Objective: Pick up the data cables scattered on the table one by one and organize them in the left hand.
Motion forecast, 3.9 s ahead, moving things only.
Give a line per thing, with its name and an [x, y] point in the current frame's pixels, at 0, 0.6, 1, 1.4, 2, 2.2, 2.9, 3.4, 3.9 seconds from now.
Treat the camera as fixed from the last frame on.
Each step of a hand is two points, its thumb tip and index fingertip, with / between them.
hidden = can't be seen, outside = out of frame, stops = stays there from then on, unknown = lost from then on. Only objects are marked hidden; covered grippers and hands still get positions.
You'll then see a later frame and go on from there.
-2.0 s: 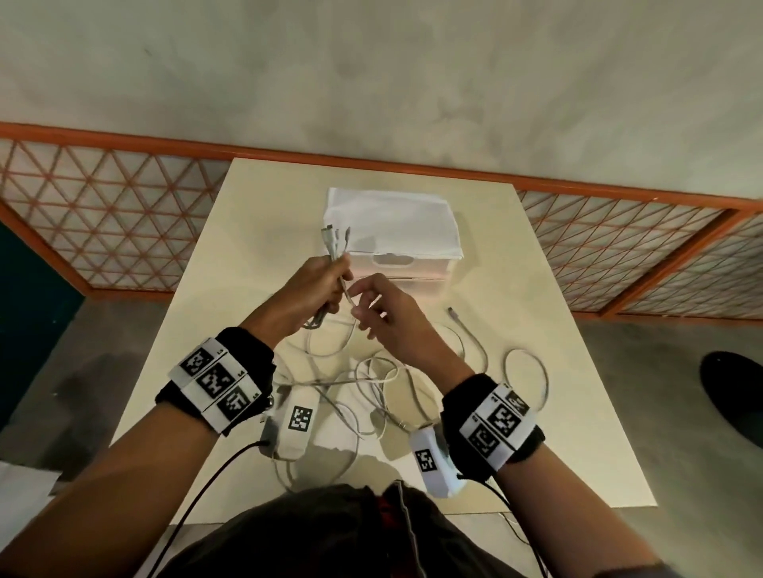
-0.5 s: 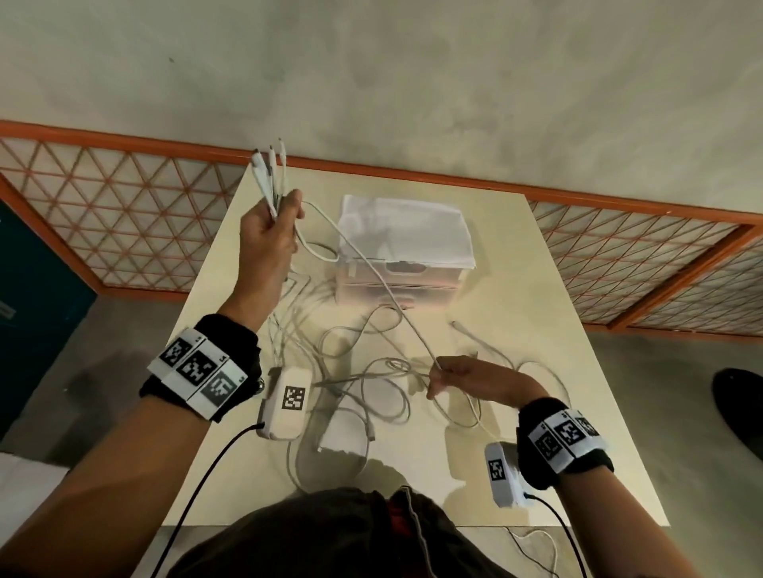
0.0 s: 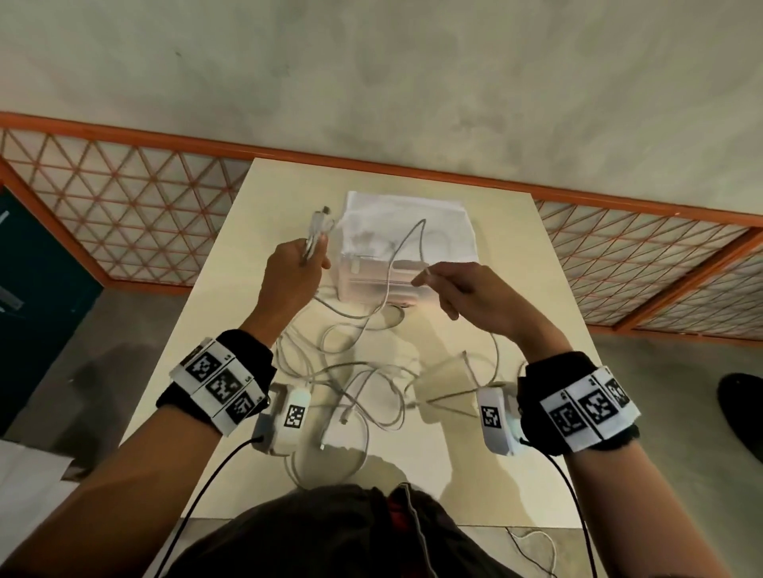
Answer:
bundle of white data cables: [334, 304] [359, 313] [340, 304] [343, 324] [362, 310] [389, 307] [378, 295] [358, 272] [351, 301]
left hand: [325, 233]/[326, 267] [371, 245]/[366, 276] [348, 221]/[331, 257] [356, 270]/[328, 279] [387, 268]/[370, 285] [399, 273]/[388, 286] [396, 261]/[407, 279] [365, 171]/[373, 196] [377, 293]/[358, 273]
right hand: [429, 273]/[416, 287] [420, 294]/[420, 301] [481, 330]/[476, 347] [457, 363]/[446, 359] [466, 316]/[455, 317] [428, 283]/[427, 278] [401, 253]/[425, 250] [306, 328]/[313, 331] [392, 296]/[391, 301]

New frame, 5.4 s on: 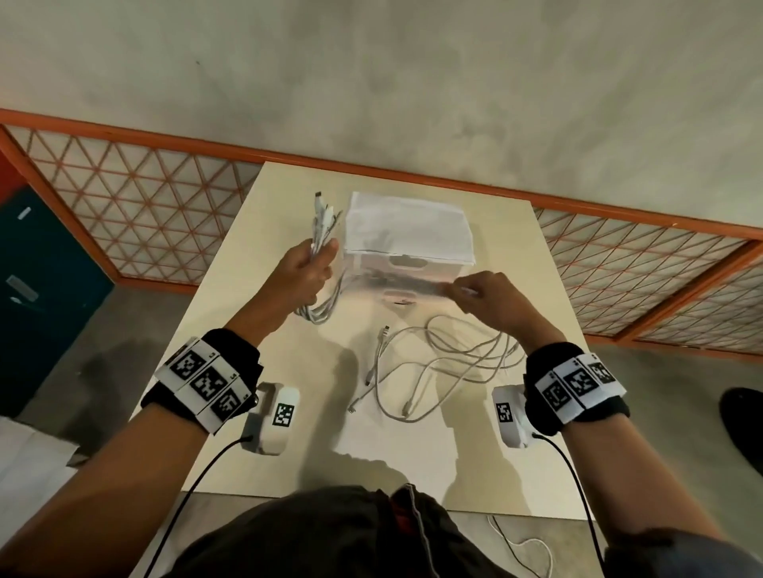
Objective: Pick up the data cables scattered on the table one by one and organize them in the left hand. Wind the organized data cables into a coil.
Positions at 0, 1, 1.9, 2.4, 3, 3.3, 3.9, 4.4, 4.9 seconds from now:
bundle of white data cables: [364, 292] [429, 247] [398, 340] [396, 337] [398, 332] [398, 333] [403, 332] [402, 328] [407, 331]
left hand: [337, 240]/[323, 260] [396, 209]/[375, 221] [410, 293]/[402, 316] [406, 295]/[402, 309] [407, 284]/[405, 300] [408, 283]/[413, 303] [412, 277]/[407, 300] [402, 275]/[409, 293] [421, 280]/[424, 296]
right hand: [441, 283]/[470, 310] [491, 293]/[518, 307] [424, 276]/[418, 268] [421, 273]/[416, 249] [414, 270]/[408, 244] [414, 269]/[408, 233] [420, 262]/[420, 250] [440, 257]/[442, 248] [432, 253]/[430, 245]

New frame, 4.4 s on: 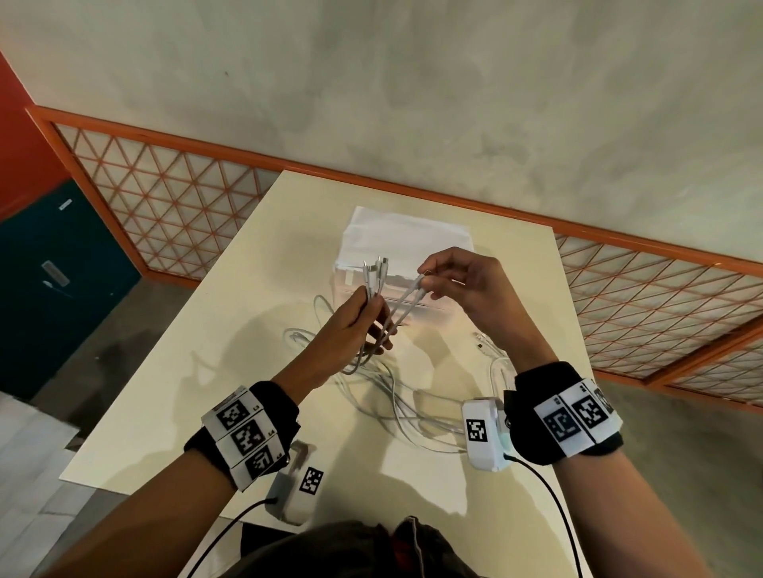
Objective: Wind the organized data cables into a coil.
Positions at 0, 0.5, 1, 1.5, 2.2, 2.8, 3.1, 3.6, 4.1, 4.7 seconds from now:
bundle of white data cables: [372, 355] [378, 359] [375, 361] [382, 360] [383, 362] [384, 364] [383, 363] [383, 367] stops
left hand: [380, 298]/[386, 318] [399, 305]/[402, 322] [396, 308]/[402, 326] [396, 304]/[403, 318] [396, 306]/[405, 323] [401, 303]/[403, 328] [401, 301]/[403, 326] [405, 309]/[410, 321] [405, 313]/[405, 313] [401, 310]/[399, 311]
right hand: [420, 283]/[421, 273] [411, 278]/[410, 269] [409, 280]/[400, 265] [414, 280]/[415, 260] [422, 273]/[429, 259] [415, 275]/[419, 267] [411, 275]/[411, 267] [411, 272]/[413, 272] [387, 293]/[390, 272] [388, 281]/[392, 271]

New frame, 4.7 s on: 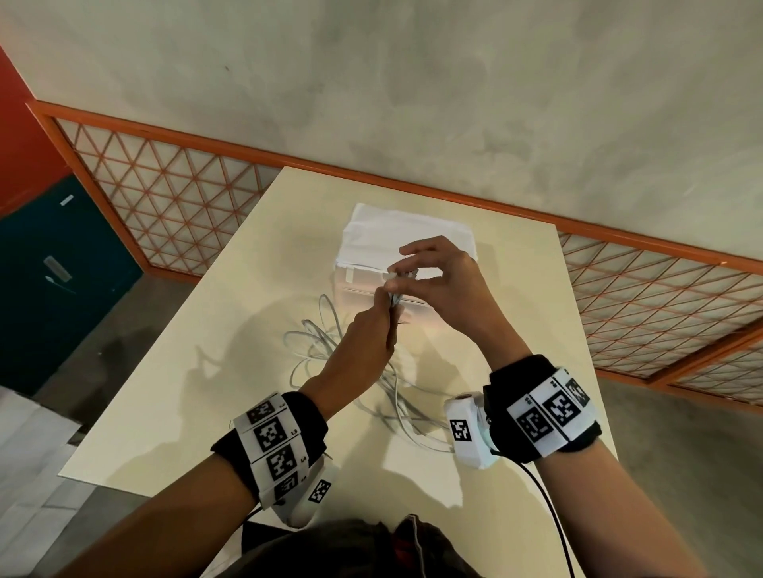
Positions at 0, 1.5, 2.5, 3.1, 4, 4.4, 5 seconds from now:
bundle of white data cables: [386, 372] [373, 317] [377, 285] [378, 273] [344, 298] [371, 317] [394, 295]
left hand: [400, 309]/[399, 309] [323, 244]/[339, 263] [339, 208]/[323, 269] [363, 297]/[330, 295] [220, 198]/[230, 233] [347, 245]/[336, 279] [375, 256]/[346, 284]
right hand: [388, 280]/[392, 270] [368, 280]/[386, 310] [355, 337]/[387, 343] [386, 328]/[419, 345] [453, 388]/[483, 400] [437, 394]/[461, 367] [376, 301]/[402, 327]

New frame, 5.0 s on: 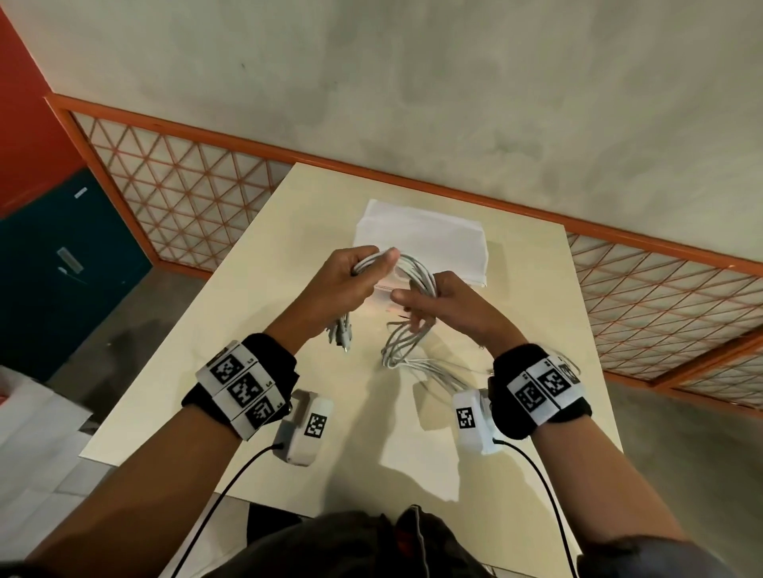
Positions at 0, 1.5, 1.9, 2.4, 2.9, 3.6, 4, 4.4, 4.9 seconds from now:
bundle of white data cables: [411, 286] [415, 293] [384, 270] [379, 266] [345, 275] [365, 290] [390, 295] [389, 309] [387, 320]
left hand: [394, 248]/[366, 275] [428, 286]/[424, 306] [378, 233]/[388, 252] [391, 241]/[399, 265] [335, 207]/[348, 230] [388, 248]/[378, 276] [409, 254]/[405, 285] [417, 269]/[410, 316] [413, 283]/[406, 319]
right hand: [393, 293]/[418, 318] [431, 254]/[435, 267] [408, 274]/[397, 327] [376, 295]/[372, 311] [382, 340]/[377, 375] [420, 337]/[418, 352] [412, 311]/[414, 312] [400, 307]/[423, 268] [422, 281]/[433, 311]

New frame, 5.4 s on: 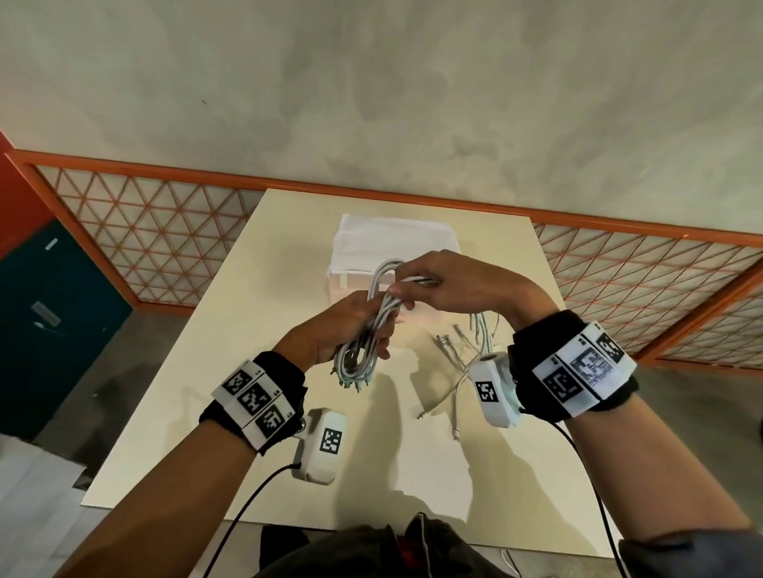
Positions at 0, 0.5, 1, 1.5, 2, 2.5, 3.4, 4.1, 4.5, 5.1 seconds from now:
bundle of white data cables: [372, 324] [384, 336] [392, 327] [371, 286] [376, 281] [374, 287] [316, 250] [359, 265] [387, 264] [394, 304]
left hand: [396, 292]/[402, 318] [396, 294]/[400, 334] [420, 300]/[406, 335] [382, 250]/[383, 285] [392, 252]/[399, 272] [398, 258]/[398, 290] [307, 211]/[318, 228] [372, 222]/[374, 248] [408, 229]/[419, 259] [420, 276]/[423, 312]
right hand: [390, 283]/[409, 305] [405, 257]/[414, 236] [384, 249]/[418, 232] [427, 263]/[405, 282] [391, 272]/[389, 243] [385, 290]/[386, 262] [363, 318]/[340, 333] [406, 326]/[427, 316] [408, 303]/[429, 252] [406, 320]/[424, 267]

